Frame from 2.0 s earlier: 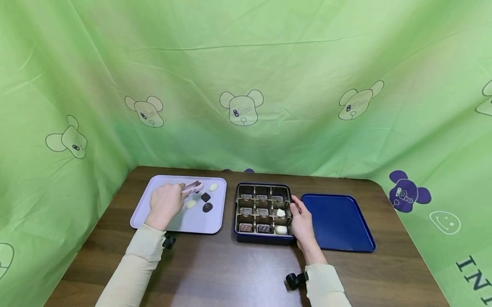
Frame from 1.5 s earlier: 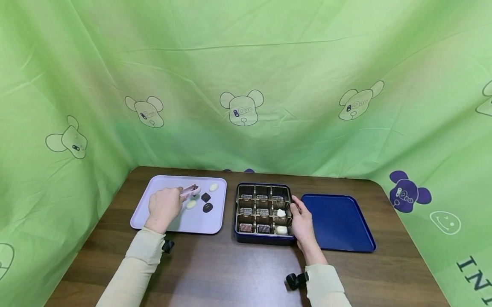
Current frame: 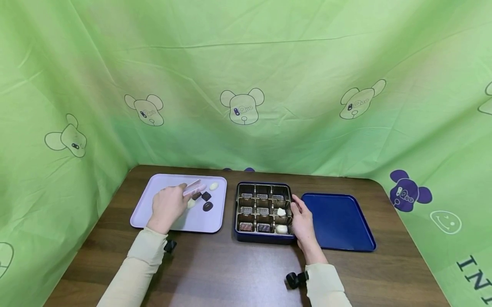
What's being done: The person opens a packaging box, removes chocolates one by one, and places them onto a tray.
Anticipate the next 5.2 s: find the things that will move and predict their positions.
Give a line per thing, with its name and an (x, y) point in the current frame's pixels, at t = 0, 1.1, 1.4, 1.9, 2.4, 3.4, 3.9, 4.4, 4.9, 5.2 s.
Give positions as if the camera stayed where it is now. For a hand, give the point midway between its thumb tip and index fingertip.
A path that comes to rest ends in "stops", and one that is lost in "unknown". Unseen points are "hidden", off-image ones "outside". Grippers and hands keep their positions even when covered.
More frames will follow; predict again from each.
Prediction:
pink tongs: (192, 188) (272, 207) (274, 210) (275, 209) (281, 211) (283, 214) (283, 213) (282, 207) (272, 198) (261, 191)
white heart-shaped chocolate: (281, 211) (281, 211) (281, 211) hidden hidden hidden hidden (283, 206) (277, 198) (268, 192)
left hand: (203, 191) (280, 207) (281, 210) (280, 207) (287, 207) (292, 208) (293, 209) (285, 205) (276, 201) (266, 195)

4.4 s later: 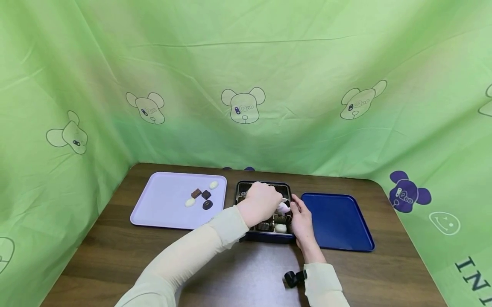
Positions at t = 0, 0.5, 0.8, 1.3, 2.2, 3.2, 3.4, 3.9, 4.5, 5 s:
pink tongs: (281, 206) (272, 197) (261, 190) (245, 183) (206, 179) (178, 190) (177, 194) (177, 199) (175, 200) (176, 189)
white heart-shaped chocolate: (283, 206) (277, 198) (268, 191) (252, 183) (216, 177) (188, 187) (185, 190) (186, 195) stops
left hand: (285, 204) (276, 200) (265, 194) (250, 186) (215, 181) (187, 195) (186, 198) (185, 204) (185, 203) (187, 192)

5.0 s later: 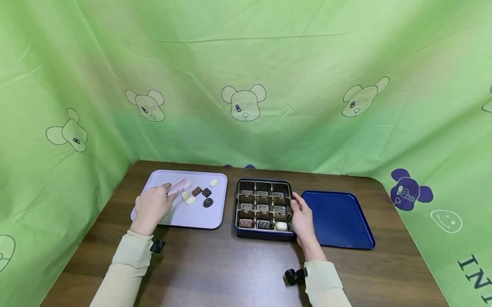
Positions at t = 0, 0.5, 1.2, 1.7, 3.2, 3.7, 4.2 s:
pink tongs: (177, 188) (199, 184) (229, 210) (239, 218) (242, 212) (227, 190) (192, 189)
brown rectangular chocolate: (246, 223) (246, 223) (246, 223) (246, 223) (248, 213) (234, 189) (201, 186)
left hand: (188, 190) (210, 187) (239, 210) (245, 219) (247, 212) (235, 193) (202, 194)

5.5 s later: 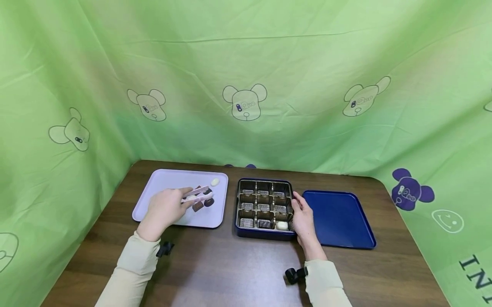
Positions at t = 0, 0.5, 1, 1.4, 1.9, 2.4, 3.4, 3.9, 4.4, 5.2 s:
pink tongs: (196, 195) (251, 208) (263, 220) (265, 222) (265, 222) (257, 211) (185, 195) (174, 207) (174, 211) (244, 191)
dark rectangular chocolate: (264, 223) (264, 223) (264, 223) (264, 223) (267, 222) (263, 210) (192, 190) (181, 201) (180, 207) (181, 208)
left hand: (209, 197) (258, 207) (265, 217) (271, 219) (270, 218) (264, 211) (193, 198) (183, 208) (182, 213) (253, 191)

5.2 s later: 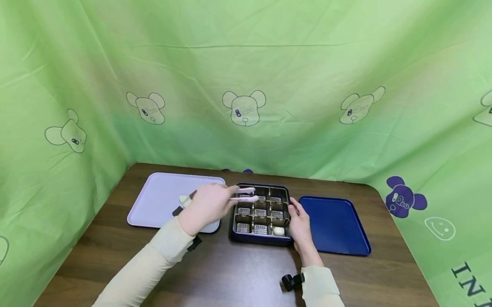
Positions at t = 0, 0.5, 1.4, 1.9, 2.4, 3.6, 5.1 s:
pink tongs: (241, 195) (273, 221) (282, 229) (280, 229) (261, 201) (195, 207) (192, 215)
white oval chocolate: (279, 230) (279, 230) (279, 230) (281, 228) (270, 202) (208, 204) (205, 219)
left hand: (250, 195) (278, 220) (292, 226) (288, 225) (269, 201) (208, 208) (202, 215)

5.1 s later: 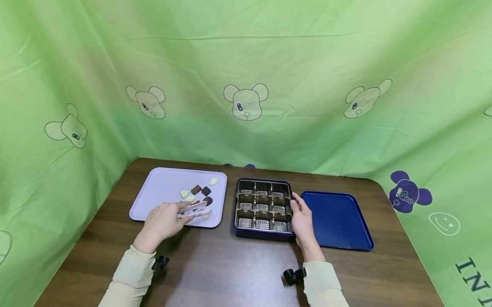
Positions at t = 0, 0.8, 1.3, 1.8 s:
pink tongs: (194, 211) (194, 238) stops
left hand: (204, 211) (206, 237) (201, 241) (205, 228)

